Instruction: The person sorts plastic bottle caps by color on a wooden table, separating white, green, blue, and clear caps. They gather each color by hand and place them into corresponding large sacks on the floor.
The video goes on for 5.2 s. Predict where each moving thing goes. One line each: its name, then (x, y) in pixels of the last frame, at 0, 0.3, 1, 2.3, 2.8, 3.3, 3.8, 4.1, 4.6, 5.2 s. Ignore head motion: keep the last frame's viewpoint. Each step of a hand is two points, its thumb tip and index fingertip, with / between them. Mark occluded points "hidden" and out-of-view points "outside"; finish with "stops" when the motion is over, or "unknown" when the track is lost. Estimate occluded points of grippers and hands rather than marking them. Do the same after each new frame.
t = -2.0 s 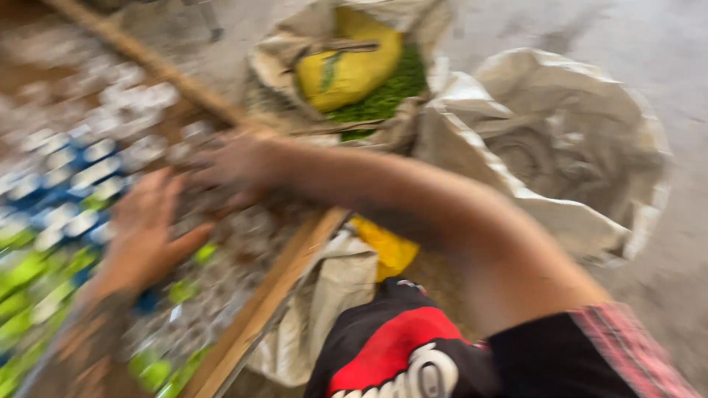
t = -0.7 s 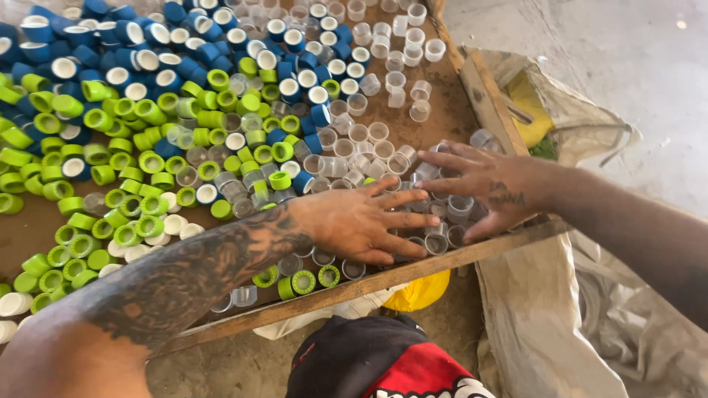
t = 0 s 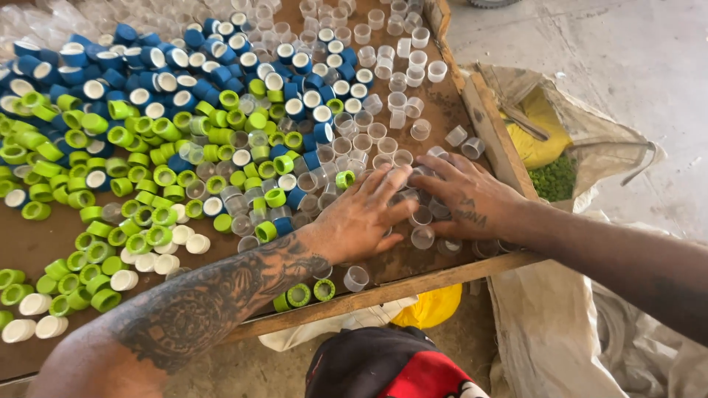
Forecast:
handful of clear caps: (396, 197) (395, 184) (379, 181) (524, 289) outside outside hidden hidden hidden hidden
handful of clear caps: (429, 201) (424, 190) (417, 184) (602, 320) outside outside hidden hidden hidden hidden
handful of clear caps: hidden hidden hidden hidden hidden hidden hidden hidden (401, 62) (383, 138)
left hand: (400, 239)/(420, 201) (416, 230)/(425, 160) (387, 205)/(392, 180) (493, 270)/(502, 265) outside outside (651, 368)/(619, 346) outside (443, 168)/(431, 104) (371, 235)/(381, 212)
right hand: (425, 240)/(408, 181) (418, 235)/(409, 182) (417, 205)/(412, 178) (685, 366)/(594, 277) outside outside outside outside/(699, 262) (402, 56)/(398, 34) (384, 135)/(374, 131)

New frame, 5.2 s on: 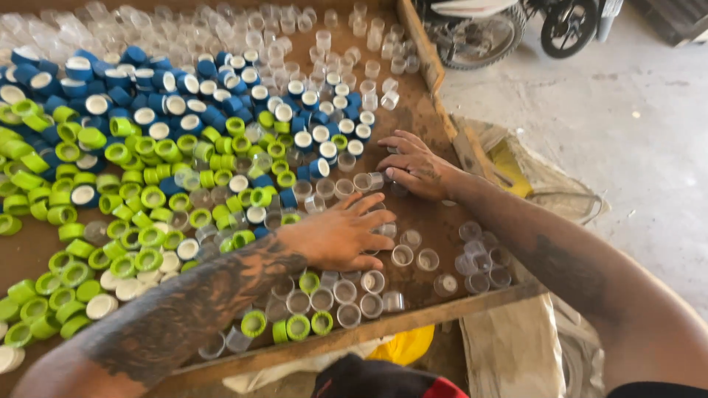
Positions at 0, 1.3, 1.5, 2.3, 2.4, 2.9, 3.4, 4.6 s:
handful of clear caps: (360, 227) (352, 252) (357, 261) (357, 245) (356, 240) (368, 181) (682, 313) hidden
handful of clear caps: (387, 175) (385, 250) (389, 251) (395, 237) (395, 236) (437, 212) (706, 347) hidden
left hand: (380, 269)/(387, 246) (378, 305)/(376, 216) (385, 313)/(382, 242) (368, 270)/(375, 232) (365, 261)/(373, 230) (390, 191)/(377, 162) (699, 327)/(652, 280) outside/(671, 391)
right hand: (389, 173)/(378, 168) (387, 289)/(363, 243) (395, 276)/(383, 251) (400, 267)/(385, 247) (396, 267)/(380, 244) (448, 187)/(419, 184) outside outside

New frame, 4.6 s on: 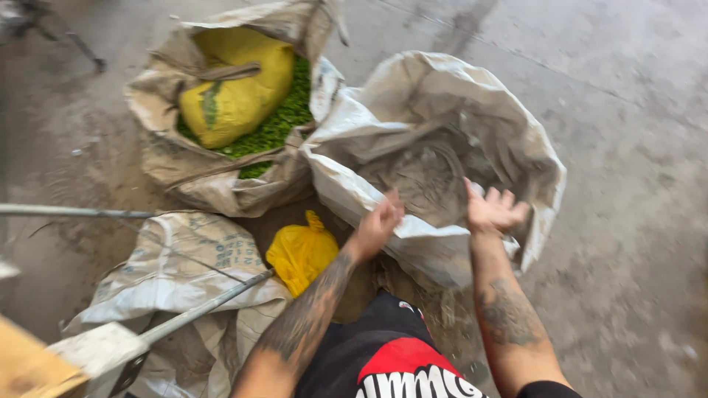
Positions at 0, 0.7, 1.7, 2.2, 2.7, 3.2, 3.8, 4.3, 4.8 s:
left hand: (403, 210)/(403, 201) outside outside outside outside outside outside outside outside
right hand: (526, 202)/(517, 202) (101, 304)/(42, 296) outside outside outside outside outside outside outside

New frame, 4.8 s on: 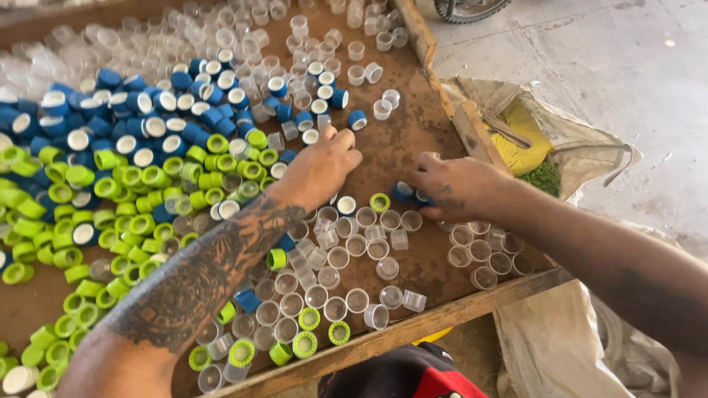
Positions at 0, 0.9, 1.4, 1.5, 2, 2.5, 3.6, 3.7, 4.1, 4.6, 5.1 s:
handful of blue caps: hidden (334, 152) (331, 157) (338, 158) (326, 162) (313, 166) (260, 159) (239, 173) outside outside outside
handful of blue caps: (414, 193) (437, 165) (358, 175) (362, 175) (391, 169) (388, 170) (318, 139) (321, 151) (365, 393) outside outside
left hand: (345, 162)/(349, 167) (349, 159)/(336, 147) (332, 168)/(345, 145) (340, 166)/(347, 150) (341, 128)/(347, 128) (296, 174)/(305, 175) (272, 179)/(277, 158) (257, 187)/(251, 164) outside outside outside
right hand: (423, 217)/(413, 184) (415, 162)/(413, 149) (365, 188)/(341, 173) (375, 187)/(351, 172) (394, 180)/(376, 160) (394, 182)/(376, 160) (327, 153)/(306, 134) (326, 162)/(308, 145) (383, 397)/(363, 358) outside outside

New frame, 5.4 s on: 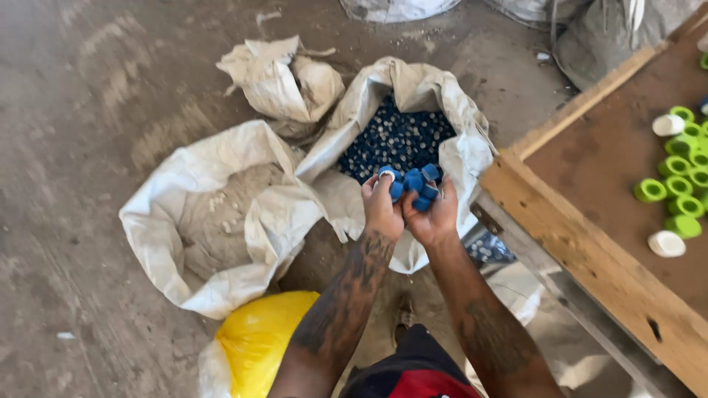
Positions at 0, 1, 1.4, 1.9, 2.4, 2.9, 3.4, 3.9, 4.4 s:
handful of green caps: hidden outside outside outside outside outside (707, 174) outside outside
left hand: (388, 171)/(376, 175) (394, 147)/(388, 133) (573, 129)/(601, 86) outside outside (700, 244)/outside outside outside outside
right hand: (445, 173)/(429, 183) (473, 273)/(465, 253) outside outside outside outside outside outside outside

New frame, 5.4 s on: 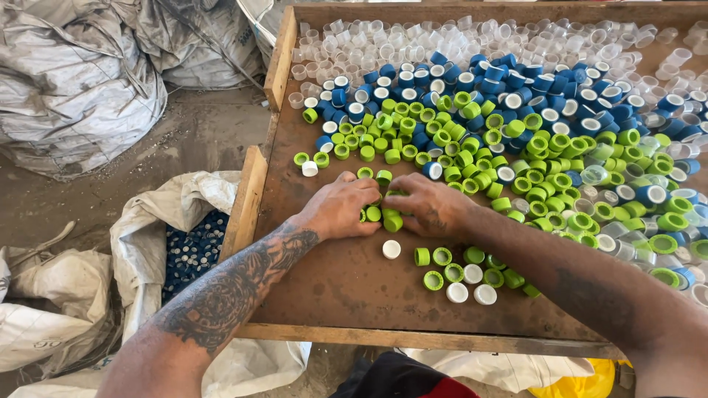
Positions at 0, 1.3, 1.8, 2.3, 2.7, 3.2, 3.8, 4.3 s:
handful of green caps: (371, 210) (371, 206) (362, 205) (388, 217) outside outside outside outside
handful of green caps: (394, 212) (449, 203) (451, 229) (525, 246) outside outside outside outside
left hand: (378, 227)/(375, 202) (366, 219)/(379, 201) (365, 219)/(372, 199) (410, 230)/(399, 208) outside outside outside outside
right hand: (398, 219)/(378, 203) (448, 184)/(435, 181) (453, 206)/(436, 204) (552, 215)/(522, 208) outside outside outside outside

